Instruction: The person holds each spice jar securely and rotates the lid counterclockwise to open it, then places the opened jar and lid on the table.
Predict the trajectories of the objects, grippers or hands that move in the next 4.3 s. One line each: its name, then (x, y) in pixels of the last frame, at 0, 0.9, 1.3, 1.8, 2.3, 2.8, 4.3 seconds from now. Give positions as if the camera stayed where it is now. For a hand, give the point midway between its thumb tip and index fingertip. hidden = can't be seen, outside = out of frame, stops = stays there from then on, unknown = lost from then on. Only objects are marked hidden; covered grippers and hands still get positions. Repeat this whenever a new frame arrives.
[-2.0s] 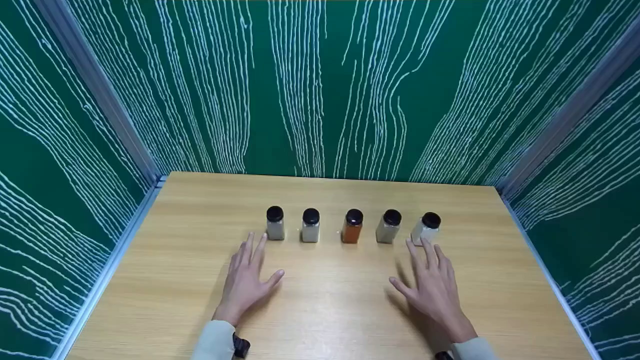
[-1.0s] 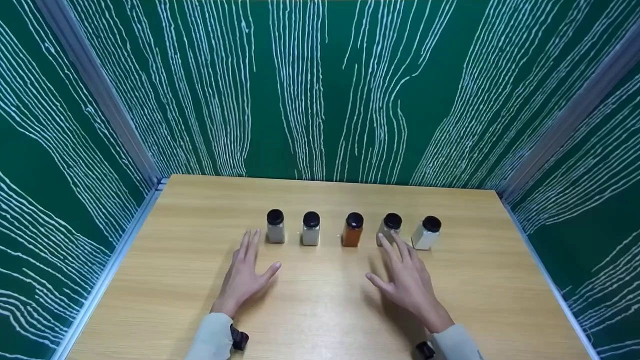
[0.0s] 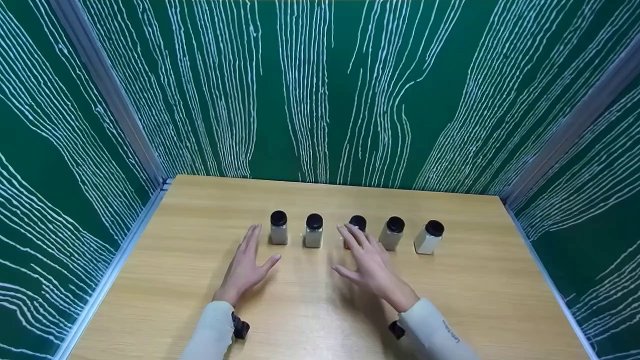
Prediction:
right hand: (348, 244) (318, 238) (305, 233) (297, 225) (295, 221) unknown

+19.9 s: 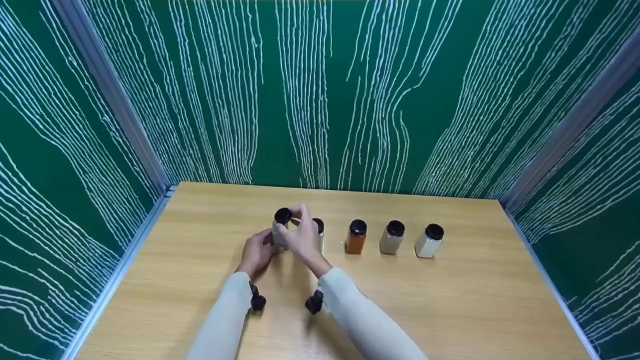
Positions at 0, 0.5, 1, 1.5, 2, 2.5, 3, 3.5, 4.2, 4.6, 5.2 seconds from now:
black spice jar lid with white liner: (283, 215) (284, 214) (287, 217) (285, 223) (284, 238) (283, 246) (282, 255) (278, 262) (277, 267) stops
right hand: (296, 216) (296, 215) (297, 214) (295, 222) (294, 236) (292, 244) (291, 253) (290, 260) (288, 267) stops

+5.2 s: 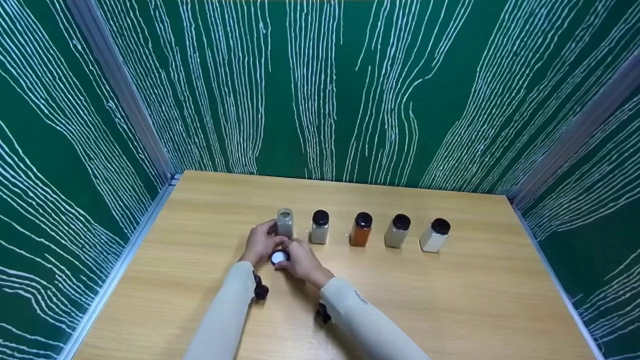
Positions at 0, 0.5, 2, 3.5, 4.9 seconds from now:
left hand: (299, 228) (300, 227) (295, 222) (312, 230) (332, 229)
right hand: (291, 258) (294, 255) (314, 229) (342, 221) (342, 218)

